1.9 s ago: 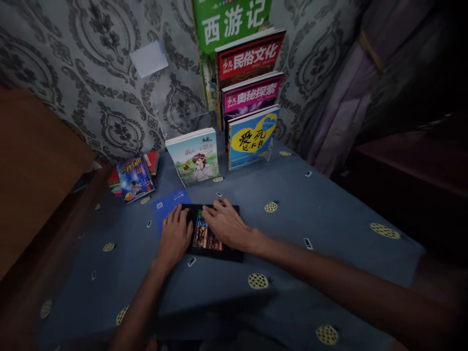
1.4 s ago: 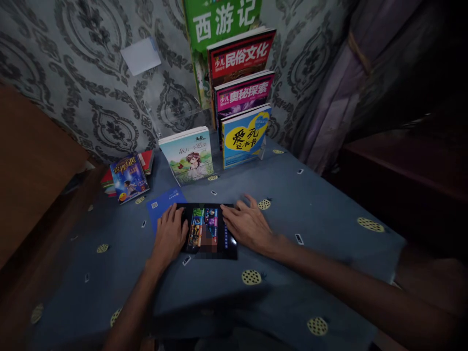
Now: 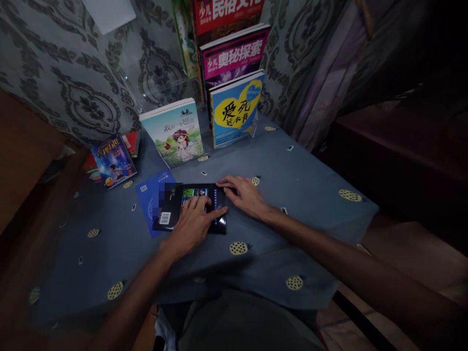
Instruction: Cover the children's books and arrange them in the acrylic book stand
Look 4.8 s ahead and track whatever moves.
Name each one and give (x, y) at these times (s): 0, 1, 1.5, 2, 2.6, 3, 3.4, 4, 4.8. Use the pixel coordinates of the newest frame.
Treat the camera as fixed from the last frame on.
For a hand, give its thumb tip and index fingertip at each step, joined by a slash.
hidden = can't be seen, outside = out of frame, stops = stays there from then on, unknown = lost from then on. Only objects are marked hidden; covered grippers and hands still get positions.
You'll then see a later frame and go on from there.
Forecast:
dark navy book titled 军事体育: (192, 207) (197, 206) (194, 208) (193, 212) (194, 210) (187, 197) (170, 174) (180, 170) (206, 128)
left hand: (211, 215)/(228, 208) (185, 200)/(178, 184) (162, 223)/(162, 204) (167, 235)/(166, 224) (194, 235)/(195, 216) (178, 213)/(185, 209) (140, 178)/(149, 187) (159, 184)/(163, 177) (188, 144)/(188, 153)
right hand: (225, 189)/(217, 186) (223, 190)/(216, 187) (222, 191)/(216, 187) (221, 193)/(215, 188) (198, 211)/(185, 212) (207, 174)/(201, 188) (192, 167)/(189, 164) (198, 172)/(192, 165) (228, 126)/(224, 117)

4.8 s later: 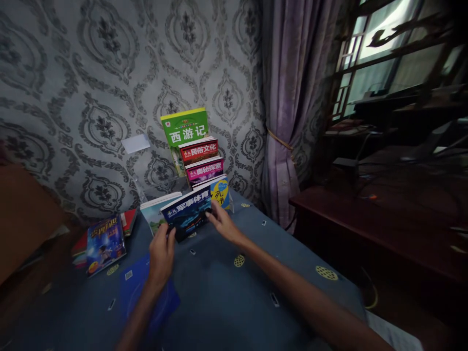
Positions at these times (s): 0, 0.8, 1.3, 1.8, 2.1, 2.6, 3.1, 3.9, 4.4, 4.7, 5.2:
dark navy book titled 军事体育: (189, 214) (215, 193) (212, 197) (213, 202) (213, 199) stops
left hand: (174, 229)/(174, 235) (199, 201)/(201, 205) (198, 206)/(198, 207) (198, 204)/(196, 204) (198, 204)/(197, 203) (199, 204)/(198, 202) (199, 204)/(199, 203) (197, 207)/(195, 199) (198, 205)/(192, 192) stops

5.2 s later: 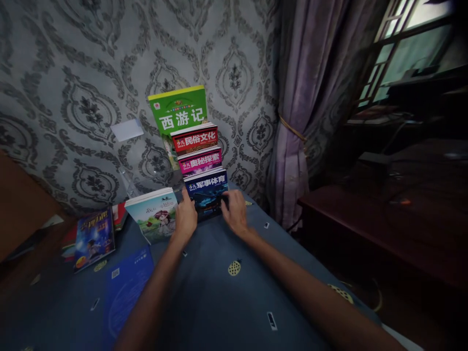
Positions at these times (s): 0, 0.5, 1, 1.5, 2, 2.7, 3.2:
left hand: (192, 202)/(185, 187) (192, 203)/(185, 186) (147, 255)/(156, 242) (149, 246)/(156, 228) (168, 236)/(176, 224) (171, 236)/(179, 223) (126, 256)/(133, 244)
right hand: (222, 201)/(219, 194) (218, 214)/(208, 208) (214, 216)/(206, 209) (215, 219)/(204, 210) (229, 189)/(230, 181) (225, 169)/(220, 167) (216, 189)/(215, 180)

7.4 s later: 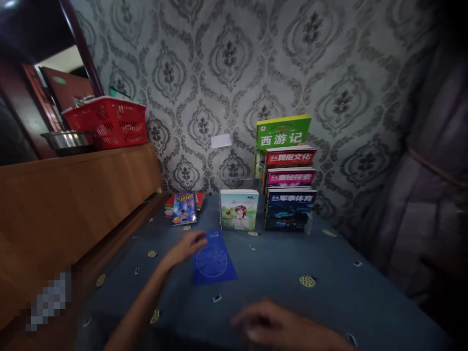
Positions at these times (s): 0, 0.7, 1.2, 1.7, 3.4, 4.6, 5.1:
blue-purple illustrated book with dark back cover: (184, 208) (187, 205) (185, 206) (181, 207) hidden (215, 251) (217, 252)
left hand: (203, 245)/(206, 239) (196, 217)/(190, 208) (188, 210)/(187, 210) (182, 211)/(179, 212) unknown

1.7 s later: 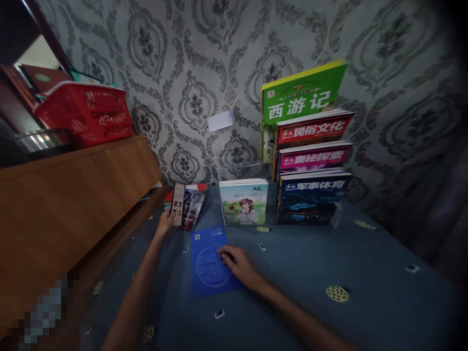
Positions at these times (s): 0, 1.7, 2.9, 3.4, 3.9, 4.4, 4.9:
blue-purple illustrated book with dark back cover: (178, 205) hidden (217, 254) (218, 255) (225, 272) (221, 271) (218, 268)
right hand: (222, 255)/(215, 254) (223, 255)/(216, 255) (230, 256)/(228, 236) (235, 253)/(231, 239) (237, 250)/(231, 242) (213, 275)/(221, 246) (224, 268)/(231, 243)

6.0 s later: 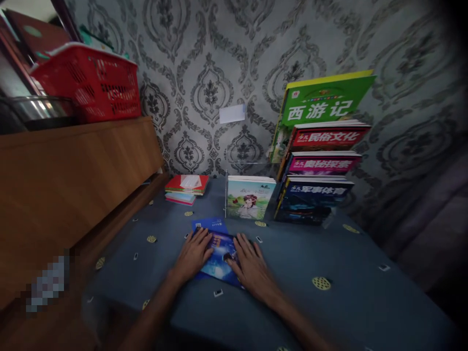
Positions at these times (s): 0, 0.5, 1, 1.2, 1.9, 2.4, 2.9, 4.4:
blue-purple illustrated book with dark back cover: (220, 257) (222, 258) (221, 254) (223, 255) (215, 224) (210, 224) (213, 232) (213, 236)
left hand: (211, 249)/(213, 235) (215, 254)/(214, 237) (221, 273)/(228, 253) (223, 273)/(227, 259) (204, 225)/(203, 227) (188, 208)/(199, 213) (199, 217)/(203, 220) (199, 221)/(205, 222)
right hand: (227, 260)/(231, 240) (231, 287)/(230, 256) (237, 275)/(231, 261) (239, 275)/(233, 265) (231, 225)/(230, 217) (227, 227)/(225, 224) (238, 223)/(234, 216) (306, 175)/(305, 173)

